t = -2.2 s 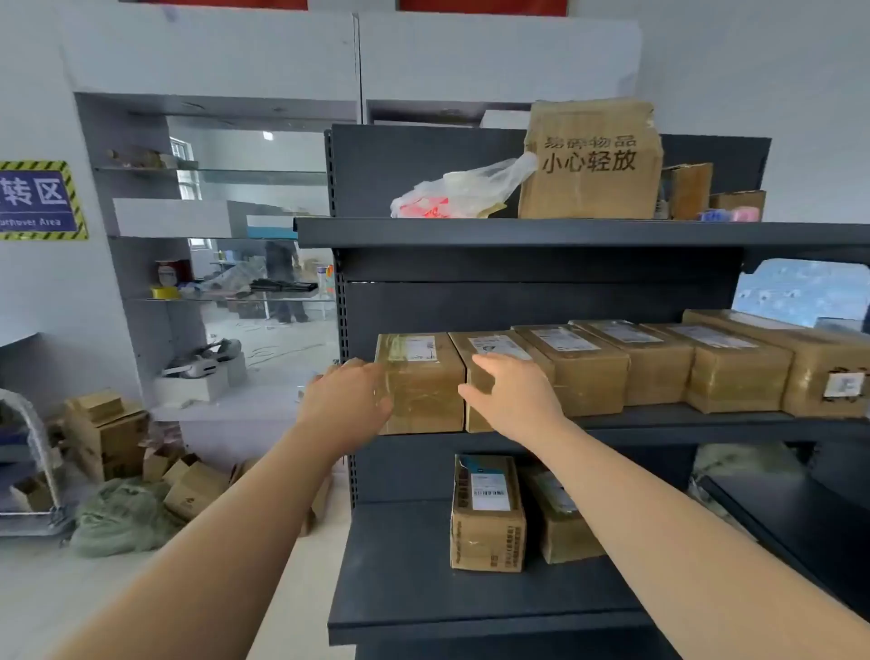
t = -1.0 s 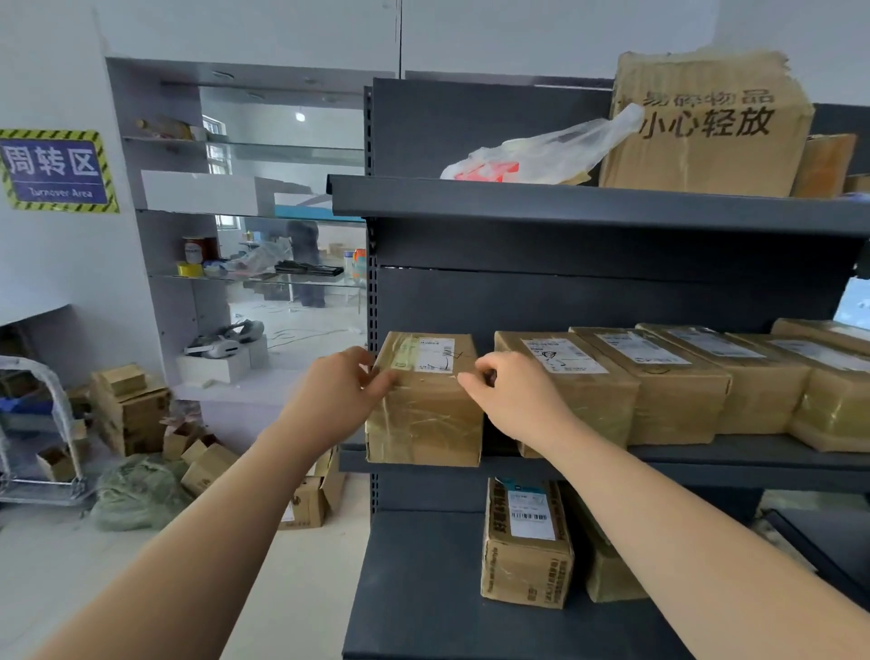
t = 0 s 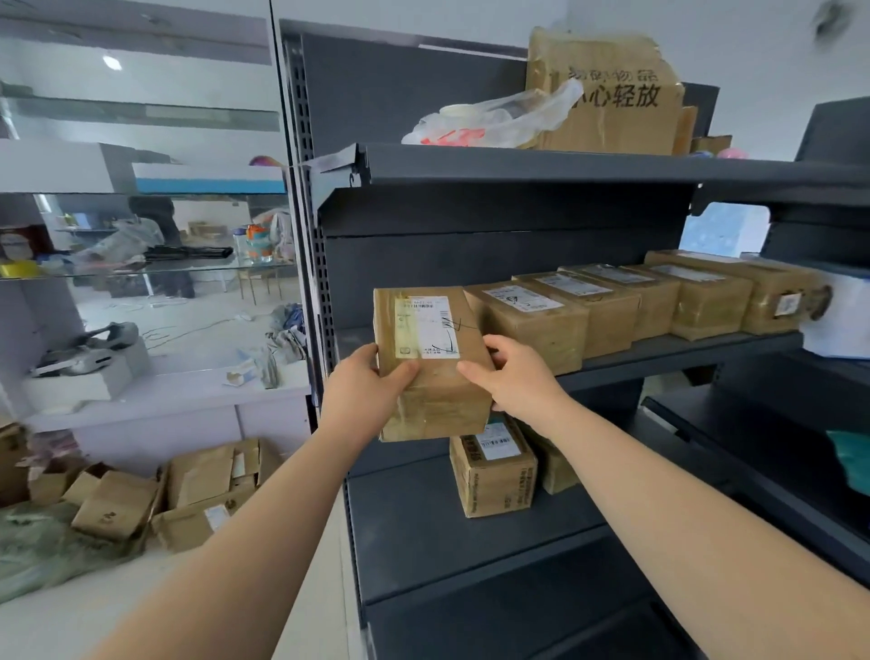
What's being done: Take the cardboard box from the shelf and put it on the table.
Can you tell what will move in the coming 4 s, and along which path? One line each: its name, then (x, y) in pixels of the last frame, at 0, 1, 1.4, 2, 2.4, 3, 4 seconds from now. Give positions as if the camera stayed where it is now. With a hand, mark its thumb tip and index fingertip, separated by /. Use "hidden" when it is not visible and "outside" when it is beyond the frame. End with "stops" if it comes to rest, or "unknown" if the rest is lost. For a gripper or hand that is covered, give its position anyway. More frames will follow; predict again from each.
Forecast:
cardboard box with yellow-taped label marked 4: (431, 362) (868, 630) outside hidden hidden hidden hidden
left hand: (414, 357)/(402, 349) (855, 645)/(762, 544) outside unknown
right hand: (458, 362)/(477, 333) outside outside unknown

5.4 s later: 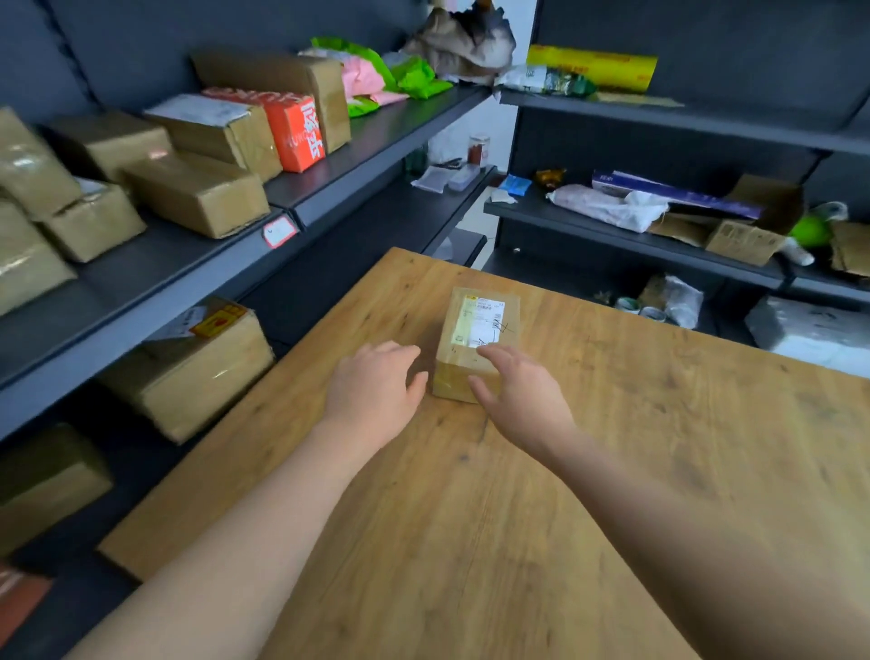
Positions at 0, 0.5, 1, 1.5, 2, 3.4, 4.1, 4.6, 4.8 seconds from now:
left hand: (426, 366)/(420, 345) outside/(221, 650) unknown
right hand: (472, 374)/(478, 345) (344, 657)/(324, 569) unknown

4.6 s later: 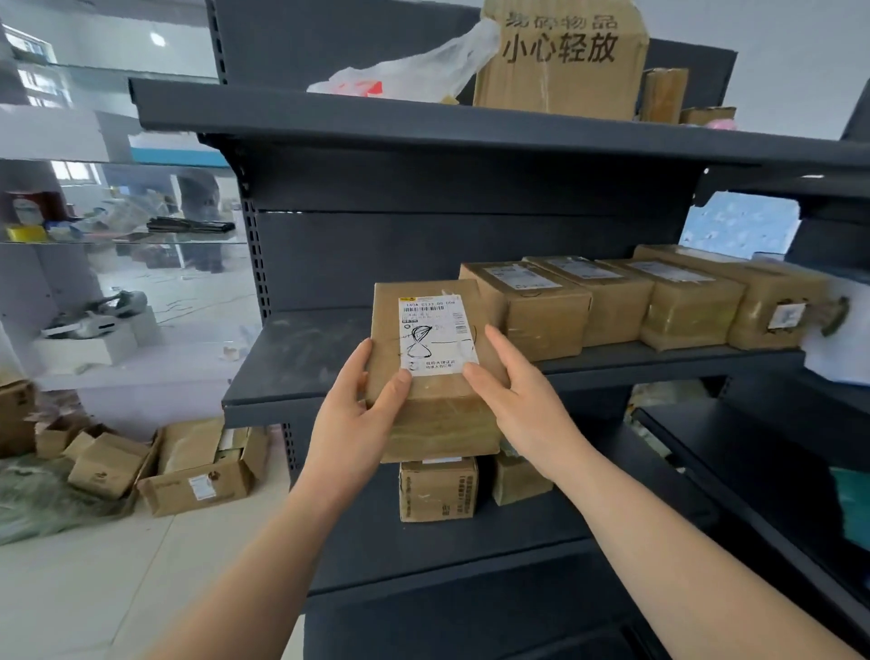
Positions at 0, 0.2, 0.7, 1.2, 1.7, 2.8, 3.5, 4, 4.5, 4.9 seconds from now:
cardboard box with white label marked 8: (434, 367) (419, 431) outside hidden hidden hidden hidden hidden hidden hidden
left hand: (405, 367)/(372, 330) (404, 429)/(376, 377) outside/(675, 634) unknown
right hand: (463, 358)/(487, 316) (470, 416)/(505, 361) outside unknown

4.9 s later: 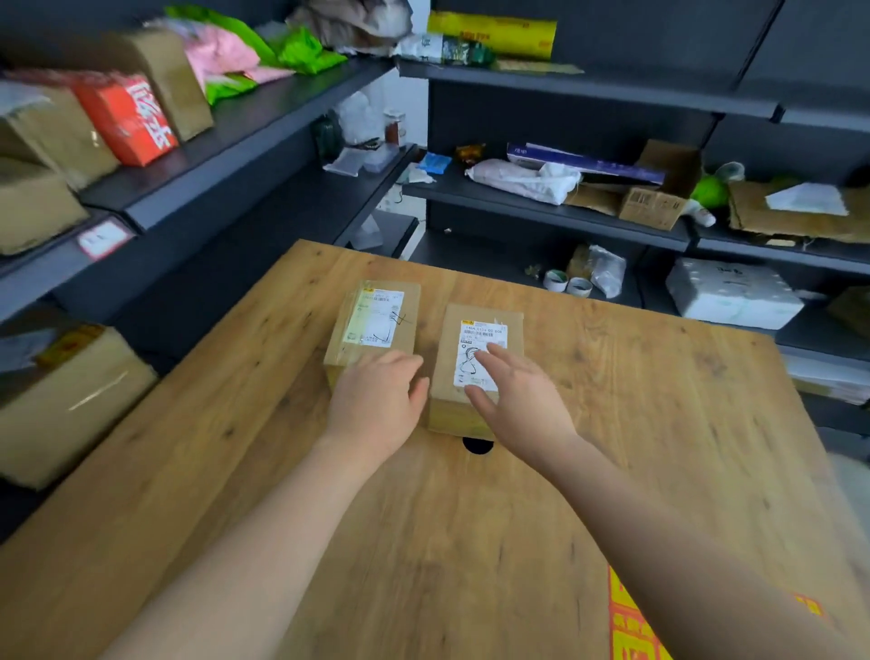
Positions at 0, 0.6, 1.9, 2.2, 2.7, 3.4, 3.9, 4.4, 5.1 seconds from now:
left hand: (424, 376)/(421, 366) outside unknown
right hand: (468, 383)/(478, 349) outside unknown

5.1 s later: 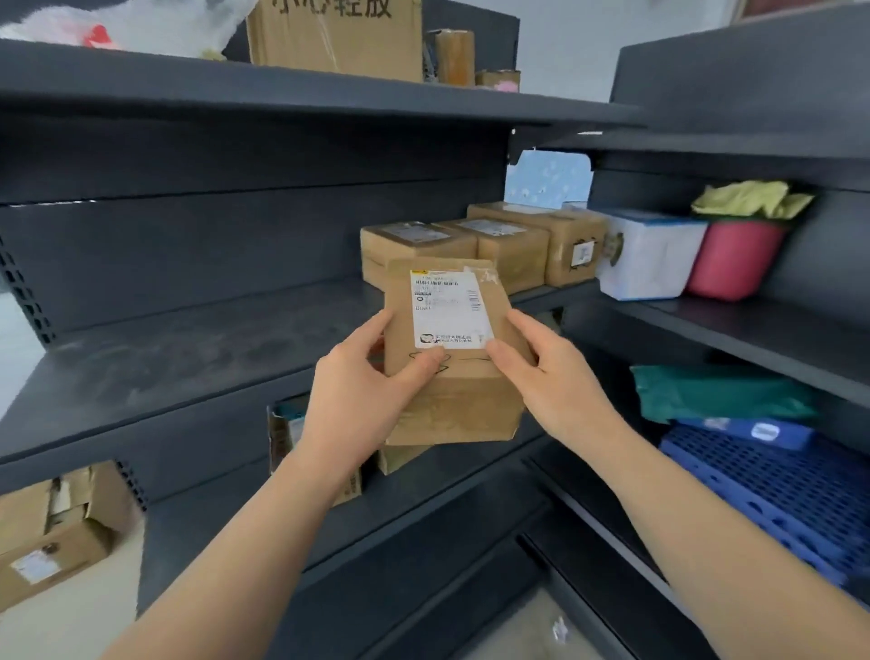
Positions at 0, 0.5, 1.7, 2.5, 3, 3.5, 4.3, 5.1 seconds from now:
taped cardboard box with white shipping label: (451, 351) outside hidden hidden hidden hidden hidden hidden
left hand: (444, 350)/(391, 296) outside/(793, 460) unknown
right hand: (488, 336)/(508, 297) outside unknown

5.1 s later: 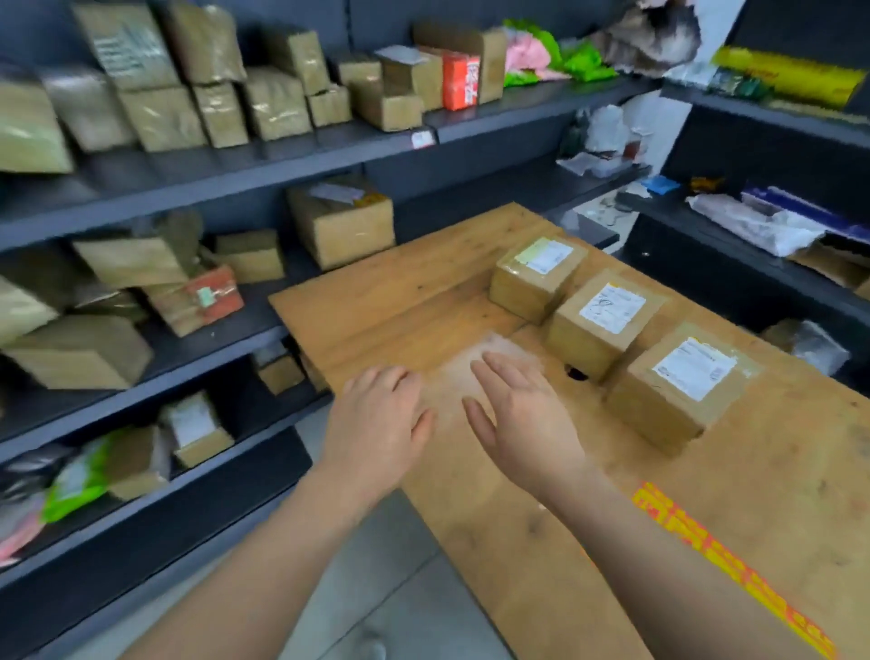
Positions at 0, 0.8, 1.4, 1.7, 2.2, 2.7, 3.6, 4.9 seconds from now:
right hand: (470, 402)/(480, 374) outside unknown

